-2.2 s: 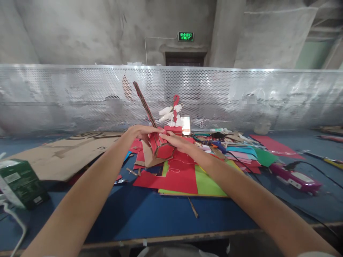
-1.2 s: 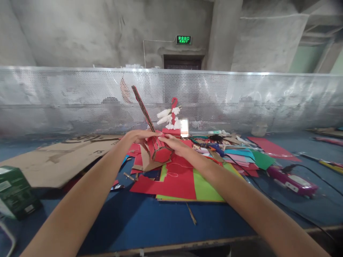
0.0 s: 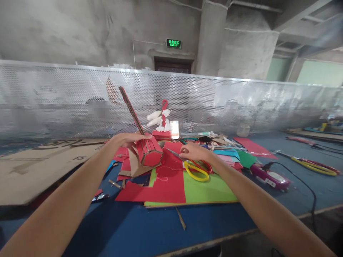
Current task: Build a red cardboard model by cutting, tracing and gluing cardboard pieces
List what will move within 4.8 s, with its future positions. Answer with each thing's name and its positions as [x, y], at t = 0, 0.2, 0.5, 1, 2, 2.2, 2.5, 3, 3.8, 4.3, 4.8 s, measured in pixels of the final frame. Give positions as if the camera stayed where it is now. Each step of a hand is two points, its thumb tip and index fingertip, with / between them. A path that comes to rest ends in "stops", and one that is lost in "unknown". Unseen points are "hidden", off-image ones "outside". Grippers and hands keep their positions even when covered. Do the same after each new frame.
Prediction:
pink pen: hidden hidden hidden [187, 148] [164, 165] [163, 167] [163, 169] [162, 169] [162, 168] [164, 167] [181, 138]
right hand: [180, 155]/[181, 155] [182, 154]/[181, 156] [191, 149]/[189, 150] [186, 151]/[189, 147] [166, 167]/[161, 167] [163, 169]/[157, 169] [161, 171]/[155, 171] [160, 172]/[155, 171] [160, 171]/[156, 171] [164, 167]/[162, 168] [180, 133]/[182, 138]

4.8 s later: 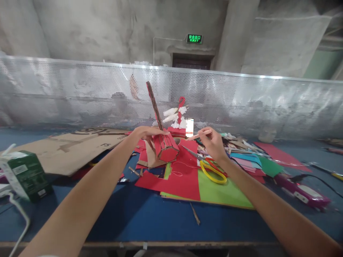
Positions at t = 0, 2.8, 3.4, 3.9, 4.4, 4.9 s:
red cardboard model with long handle: [165, 147] [160, 130] [177, 139] [174, 142] stops
brown stepped cardboard piece: [152, 158] [164, 151] [186, 111] [182, 108] stops
pink pen: [198, 136] hidden [194, 130] stops
left hand: [170, 137]/[169, 140] [159, 117]/[163, 123] [168, 127]/[175, 130] [163, 128]/[173, 131] [164, 130]/[173, 130] unknown
right hand: [199, 130]/[200, 135] [167, 126]/[169, 132] [187, 137]/[186, 125] [181, 139]/[182, 124] stops

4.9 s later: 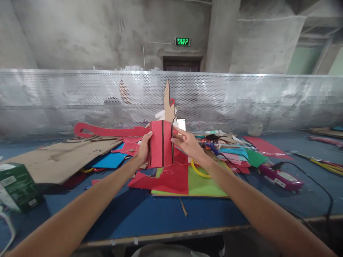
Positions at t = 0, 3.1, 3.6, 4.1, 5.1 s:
red cardboard model with long handle: [160, 143] hidden [127, 152] stops
brown stepped cardboard piece: [169, 110] [176, 131] [180, 133] [169, 143] [168, 147]
pink pen: [180, 131] [204, 146] [206, 148] [201, 143] [190, 132]
right hand: [170, 140]/[170, 124] [189, 125]/[189, 130] [192, 127]/[191, 131] [184, 131]/[182, 138] [183, 134]/[184, 136]

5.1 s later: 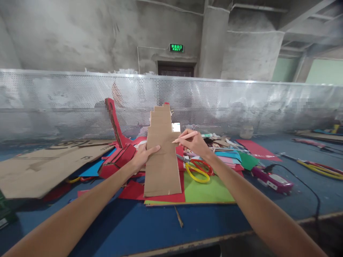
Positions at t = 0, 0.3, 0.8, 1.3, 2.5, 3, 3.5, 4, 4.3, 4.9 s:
brown stepped cardboard piece: [162, 152] [163, 153] [163, 153] [163, 153] [163, 152] [163, 153] [162, 153] [158, 145] [158, 145] [153, 143]
pink pen: [185, 137] [184, 141] [185, 140] [183, 141] [182, 141] [180, 142] [184, 141] [175, 143] [174, 143] [173, 164]
left hand: [160, 147]/[161, 143] [162, 147]/[161, 144] [162, 147]/[161, 144] [162, 147]/[162, 144] [162, 147]/[161, 143] [162, 147]/[162, 144] [161, 146]/[161, 143] [156, 142]/[156, 139] [156, 142]/[157, 139] [153, 139]/[152, 138]
right hand: [177, 139]/[179, 141] [177, 143]/[179, 145] [177, 142]/[180, 145] [176, 142]/[178, 146] [176, 143]/[178, 145] [175, 144]/[176, 147] [176, 143]/[178, 146] [173, 144]/[168, 144] [172, 145]/[167, 144] [173, 168]/[168, 171]

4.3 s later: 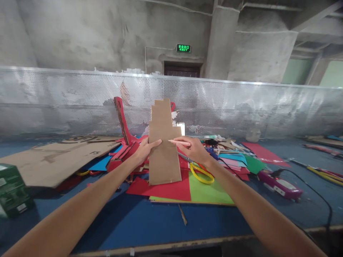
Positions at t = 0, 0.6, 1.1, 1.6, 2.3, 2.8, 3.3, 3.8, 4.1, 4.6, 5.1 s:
brown stepped cardboard piece: [163, 143] [159, 142] [159, 142] [159, 142] [160, 140] [160, 140] [160, 140] [160, 140] [160, 139] [161, 138] [161, 136]
pink pen: [180, 143] [178, 163] [176, 163] [177, 162] [177, 160] [177, 154] [177, 154] [177, 152] [177, 152] [178, 146] [177, 141]
right hand: [177, 144]/[173, 143] [178, 167]/[173, 169] [175, 168]/[171, 170] [176, 168]/[171, 169] [175, 163]/[171, 165] [173, 158]/[171, 159] [173, 158]/[171, 159] [172, 155]/[171, 156] [173, 154]/[171, 154] [174, 148]/[170, 146] [177, 144]/[170, 138]

